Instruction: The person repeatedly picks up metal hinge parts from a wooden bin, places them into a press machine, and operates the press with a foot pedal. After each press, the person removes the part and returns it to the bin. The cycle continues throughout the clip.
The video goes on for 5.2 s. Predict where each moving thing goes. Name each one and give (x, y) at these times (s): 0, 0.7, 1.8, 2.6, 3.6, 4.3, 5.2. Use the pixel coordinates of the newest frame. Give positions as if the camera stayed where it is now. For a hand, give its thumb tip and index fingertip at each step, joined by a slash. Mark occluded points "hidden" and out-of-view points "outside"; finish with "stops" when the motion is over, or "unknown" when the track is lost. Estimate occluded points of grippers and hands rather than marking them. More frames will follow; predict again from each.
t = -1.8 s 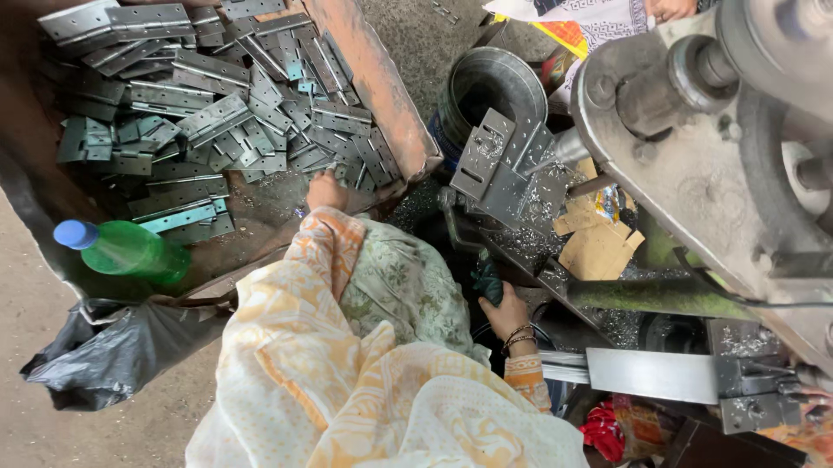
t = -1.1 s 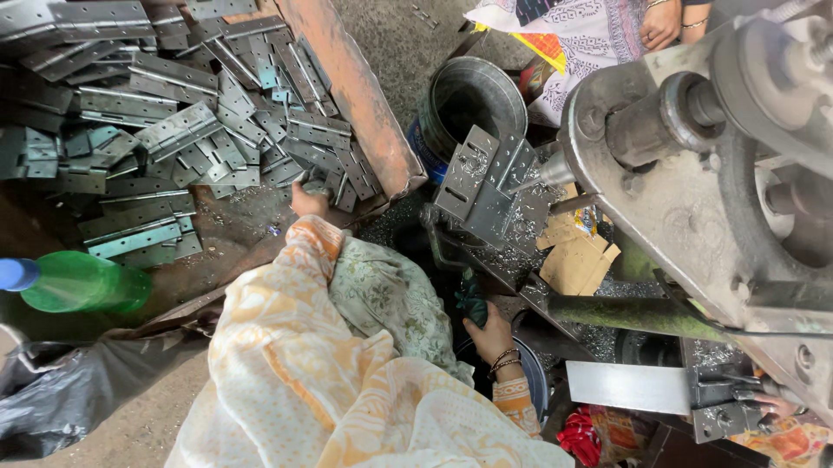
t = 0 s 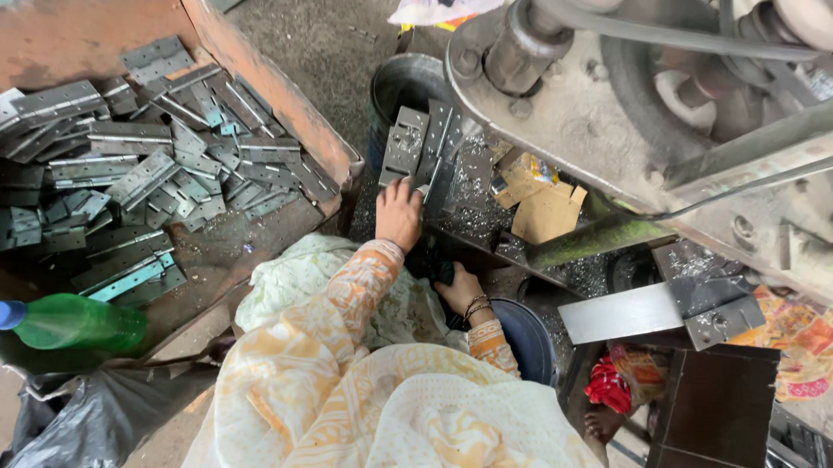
cloth-wrapped machine lever handle: (440, 269) (426, 281) (434, 285) (433, 281) (443, 277) (426, 292) (445, 273)
dark steel hinge: (436, 179) (435, 139) (441, 154) (444, 142) (447, 147) (445, 131) (438, 175)
left hand: (417, 209)/(417, 194) (427, 202)/(423, 184) (430, 202)/(428, 185) (430, 188)/(427, 175) (434, 193)/(434, 175) (430, 164)/(427, 153) (416, 220)/(415, 210)
right hand: (436, 285)/(451, 268) (422, 292)/(438, 269) (427, 292)/(443, 270) (428, 292)/(444, 270) (437, 292)/(453, 271) (415, 298)/(433, 275) (439, 288)/(454, 271)

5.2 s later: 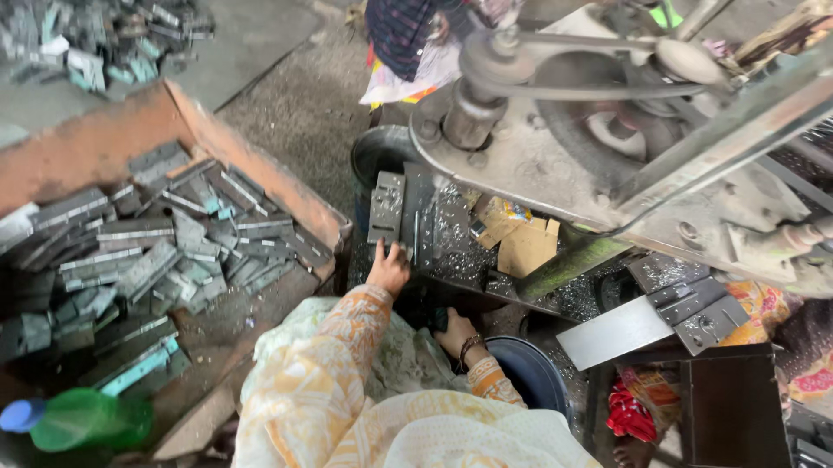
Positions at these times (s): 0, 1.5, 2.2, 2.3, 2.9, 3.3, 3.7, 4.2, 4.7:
cloth-wrapped machine lever handle: (439, 319) (428, 298) (427, 328) (431, 325) (429, 326) (424, 340) (429, 327) stops
dark steel hinge: (418, 227) (416, 225) (417, 213) (416, 210) (417, 207) (417, 211) (416, 200) stops
left hand: (403, 271)/(402, 262) (411, 258)/(407, 236) (407, 254)/(403, 240) (405, 249)/(401, 238) (404, 254)/(401, 241) (407, 257)/(402, 243) (410, 254)/(403, 239) (412, 243)/(406, 230) (411, 232)/(405, 219)
right hand: (435, 334)/(447, 315) (425, 304)/(435, 276) (427, 342)/(439, 314) (428, 341)/(438, 318) (428, 339)/(440, 313) (418, 347)/(432, 318) (427, 342)/(438, 316) (422, 347)/(434, 318) (430, 343)/(443, 318)

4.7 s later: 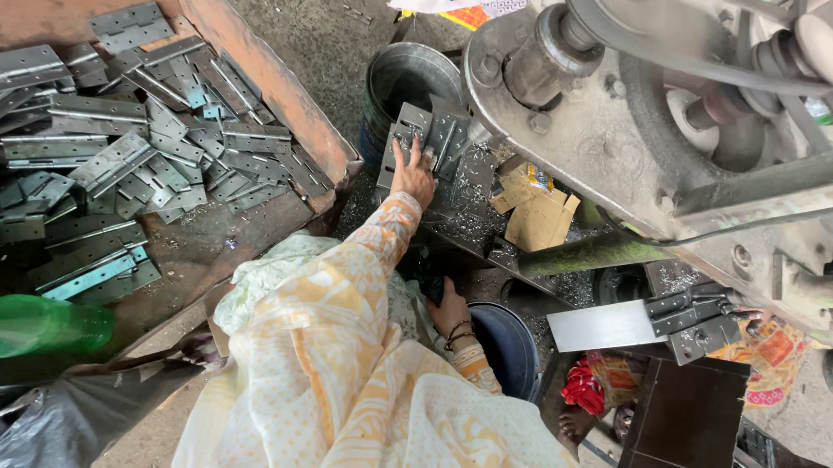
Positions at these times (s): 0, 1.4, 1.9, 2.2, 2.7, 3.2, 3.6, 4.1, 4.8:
cloth-wrapped machine lever handle: (432, 287) (438, 270) (436, 271) (438, 270) (436, 270) (436, 266) (435, 269) stops
dark steel hinge: (446, 143) (446, 132) (446, 132) (446, 132) (446, 132) (446, 132) (446, 132) (446, 132) (447, 122)
steel hinge with bluish sheen: hidden hidden hidden hidden (276, 189) (272, 203) (245, 223) (296, 190) (438, 169)
left hand: (435, 180)/(430, 163) (289, 193)/(283, 172) (256, 209)/(253, 188) (263, 206)/(263, 184) (261, 195)/(267, 176) (267, 231)/(264, 206) (237, 225)/(216, 212) (281, 192)/(263, 172) (423, 217)/(439, 191)

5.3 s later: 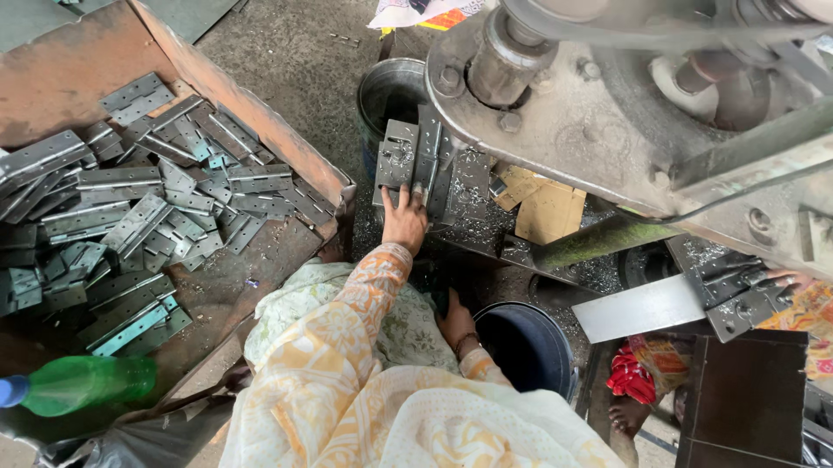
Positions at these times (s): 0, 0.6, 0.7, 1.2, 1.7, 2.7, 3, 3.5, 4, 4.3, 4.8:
steel hinge with bluish sheen: (432, 175) (425, 173) (427, 169) (426, 167) (428, 152) (435, 144) (431, 163) (425, 193) (456, 202) (477, 197) (431, 209)
left hand: (424, 221)/(421, 200) (419, 207)/(413, 193) (421, 204)/(413, 190) (422, 218)/(414, 200) (418, 203)/(413, 190) (422, 185)/(418, 175) (421, 207)/(417, 193) (413, 232)/(412, 218) (429, 207)/(429, 197) (437, 200)/(438, 184) (431, 237)/(422, 214)
right hand: (438, 311)/(453, 284) (438, 308)/(452, 283) (435, 310)/(450, 282) (435, 308)/(449, 280) (424, 313)/(441, 287) (428, 317)/(444, 288) (441, 305)/(455, 281) (439, 300)/(452, 280) (467, 243)/(474, 234) (491, 227)/(500, 222) (447, 244)/(445, 219)

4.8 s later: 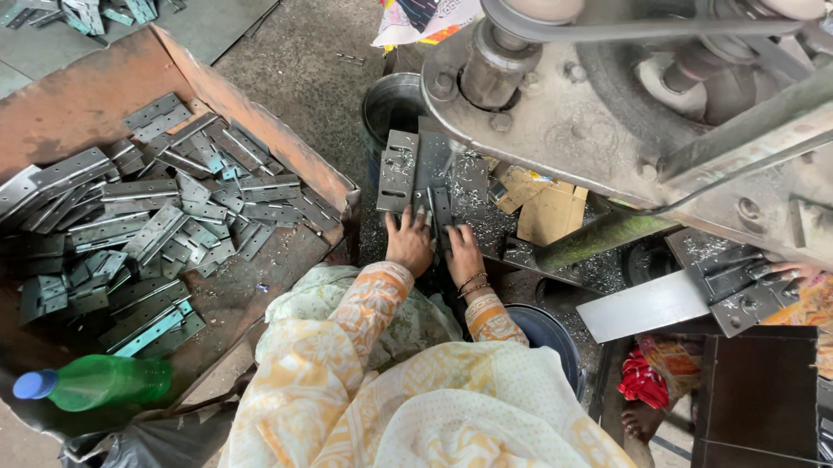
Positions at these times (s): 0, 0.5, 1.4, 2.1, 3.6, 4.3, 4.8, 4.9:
cloth-wrapped machine lever handle: hidden hidden (440, 292) (439, 294) (437, 300) (431, 300) stops
steel hinge with bluish sheen: (435, 214) (437, 196) (429, 185) (432, 177) (435, 163) (431, 149) stops
left hand: (435, 242)/(426, 220) (426, 229)/(427, 207) (419, 229)/(416, 210) (421, 219)/(416, 206) (423, 206)/(419, 187) (420, 196)/(418, 181) (419, 200)/(414, 184) (418, 203)/(410, 193)
right hand: (452, 249)/(449, 224) (445, 269)/(455, 238) (447, 308)/(457, 278) (448, 314)/(457, 285) (446, 318)/(457, 288) (444, 319)/(456, 287) stops

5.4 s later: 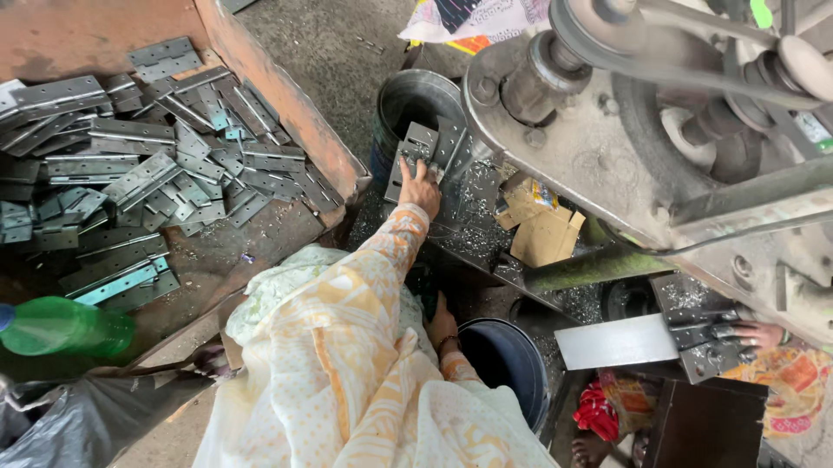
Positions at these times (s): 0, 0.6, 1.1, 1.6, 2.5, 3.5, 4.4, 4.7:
cloth-wrapped machine lever handle: (427, 300) (443, 279) (443, 286) (442, 284) (444, 293) (445, 293) (449, 274) hidden
long steel hinge with teal sheen: (112, 283) (112, 283) (114, 286) (110, 281) (448, 185) (465, 195) (470, 216) (463, 206)
left hand: (442, 191)/(434, 177) (277, 233)/(267, 213) (178, 269)/(167, 254) (191, 267)/(185, 252) (414, 195)/(422, 177) (437, 236)/(448, 221) (428, 236)/(449, 214) (429, 240)/(430, 217)
right hand: (422, 313)/(440, 286) (441, 299)/(458, 274) (441, 304)/(453, 282) (439, 302)/(451, 281) (440, 309)/(457, 284) (442, 306)/(458, 283) (441, 282)/(466, 239) (435, 265)/(456, 219)

